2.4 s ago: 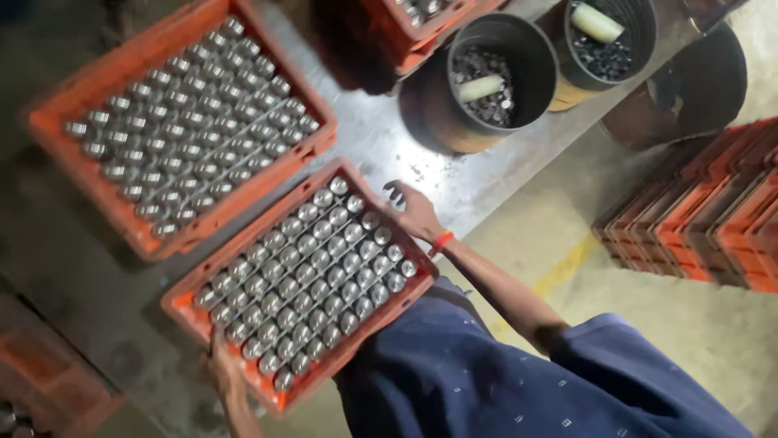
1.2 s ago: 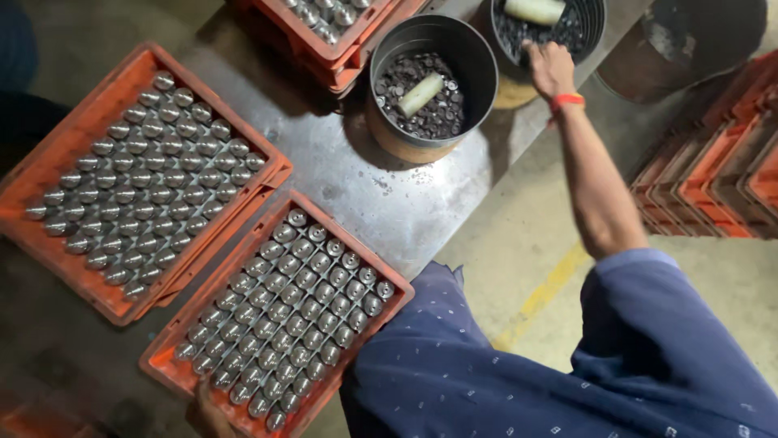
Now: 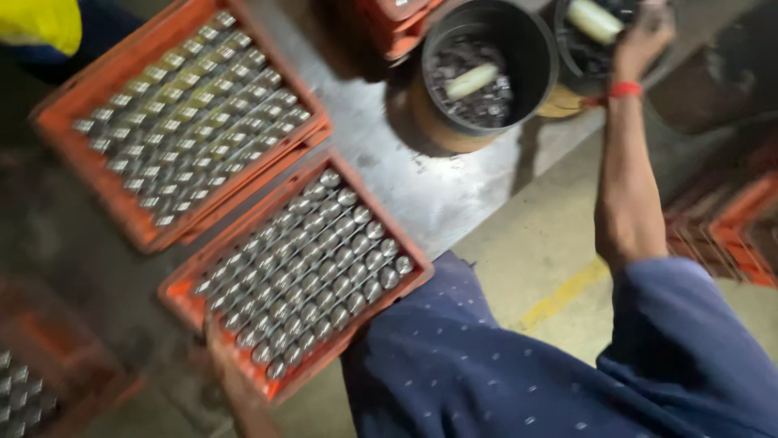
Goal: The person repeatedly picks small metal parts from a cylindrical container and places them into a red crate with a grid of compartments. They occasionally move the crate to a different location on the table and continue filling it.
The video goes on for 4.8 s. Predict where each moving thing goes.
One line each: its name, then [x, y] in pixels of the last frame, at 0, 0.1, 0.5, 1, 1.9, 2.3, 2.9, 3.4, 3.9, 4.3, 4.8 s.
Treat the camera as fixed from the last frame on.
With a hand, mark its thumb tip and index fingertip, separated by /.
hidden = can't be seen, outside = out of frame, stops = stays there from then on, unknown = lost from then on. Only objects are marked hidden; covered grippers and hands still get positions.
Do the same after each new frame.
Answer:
handful of small black caps: [647, 21] [591, 52] [345, 282] [350, 259] [338, 276] [334, 265] [338, 278] [348, 282] [344, 280] [353, 295] [372, 278]
left hand: [203, 313]/[199, 324] [198, 322]/[176, 320] [344, 255]/[361, 240] [337, 248]/[351, 236] [329, 250]/[337, 246] [334, 249]/[332, 231] [329, 252]/[341, 252] [340, 266]/[351, 257] [356, 267]/[364, 253] [342, 272]/[354, 274] [372, 263]/[370, 250]
right hand: outside [640, 4]/[613, 26] [330, 262]/[339, 260] [331, 228]/[332, 228] [360, 174]/[345, 168] [355, 218]/[349, 198] [389, 199]/[369, 185] [392, 218]/[385, 203] [386, 255]/[376, 227] [416, 224]/[394, 211] [382, 269]/[373, 257]

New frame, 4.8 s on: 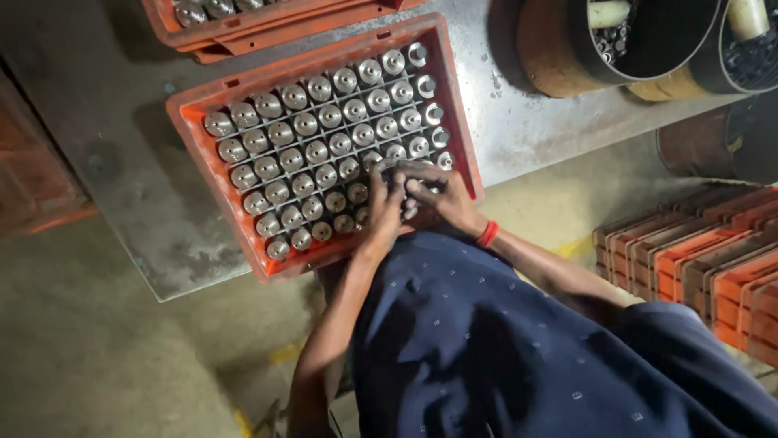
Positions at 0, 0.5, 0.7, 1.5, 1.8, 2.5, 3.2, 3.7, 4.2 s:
handful of small black caps: [396, 190] [383, 205] [388, 201] [391, 204] [379, 189] [377, 174] [364, 189] [383, 197] [368, 193]
left hand: [395, 176]/[393, 163] [377, 180]/[389, 180] [403, 182]/[408, 183] [396, 184]/[403, 176] [376, 173]/[375, 165] [363, 162]/[376, 156] [350, 163]/[361, 166] [386, 175]/[386, 163] [369, 166]/[376, 153]
right hand: [410, 184]/[403, 169] [442, 182]/[435, 162] [441, 188]/[442, 151] [452, 204]/[447, 167] [411, 139]/[411, 128] [388, 162]/[380, 140] [405, 104]/[396, 93] [401, 174]/[397, 167] [408, 149]/[402, 116]

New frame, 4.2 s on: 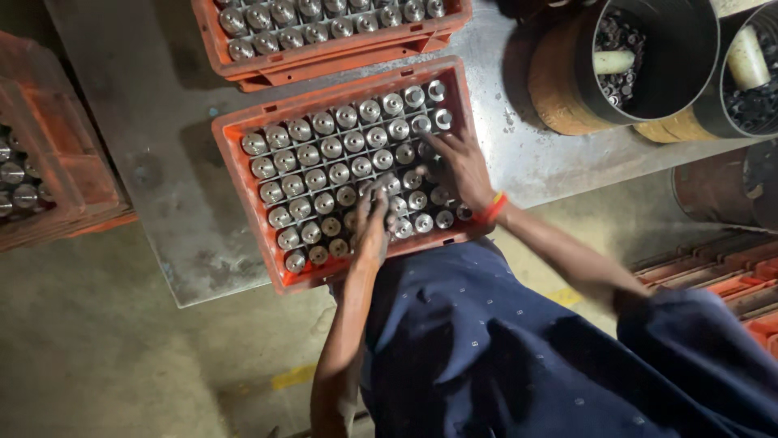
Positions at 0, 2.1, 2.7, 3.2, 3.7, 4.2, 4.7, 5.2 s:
handful of small black caps: hidden [640, 66] [650, 65] [666, 72] [716, 100] [457, 192] [374, 232] [381, 243]
left hand: [386, 191]/[393, 179] [505, 12]/[474, 22] outside unknown
right hand: [424, 177]/[420, 146] [635, 49]/[645, 40] [653, 42]/[653, 48] [668, 43]/[679, 43] [774, 58]/[751, 60] [466, 163]/[457, 174] [359, 229]/[363, 222] [442, 202]/[435, 184]

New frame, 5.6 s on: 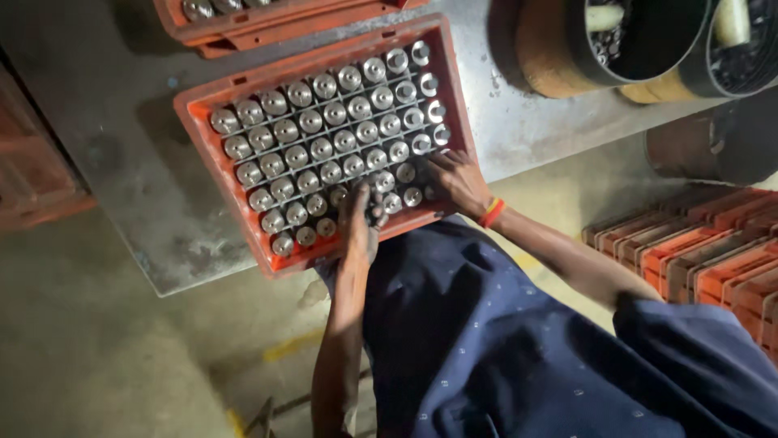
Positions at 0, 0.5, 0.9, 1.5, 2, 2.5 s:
handful of small black caps: [373, 208] [378, 214] [385, 211] [379, 214] [392, 210] [389, 212]
left hand: [368, 186]/[375, 179] [369, 189]/[377, 193] [380, 184]/[387, 182] [369, 190]/[374, 193] [387, 190]/[395, 180] [383, 192]/[389, 174]
right hand: [435, 199]/[424, 159] [443, 204]/[437, 185] [435, 200]/[432, 179] [419, 216]/[410, 195] [415, 186]/[413, 178] [415, 183]/[412, 161]

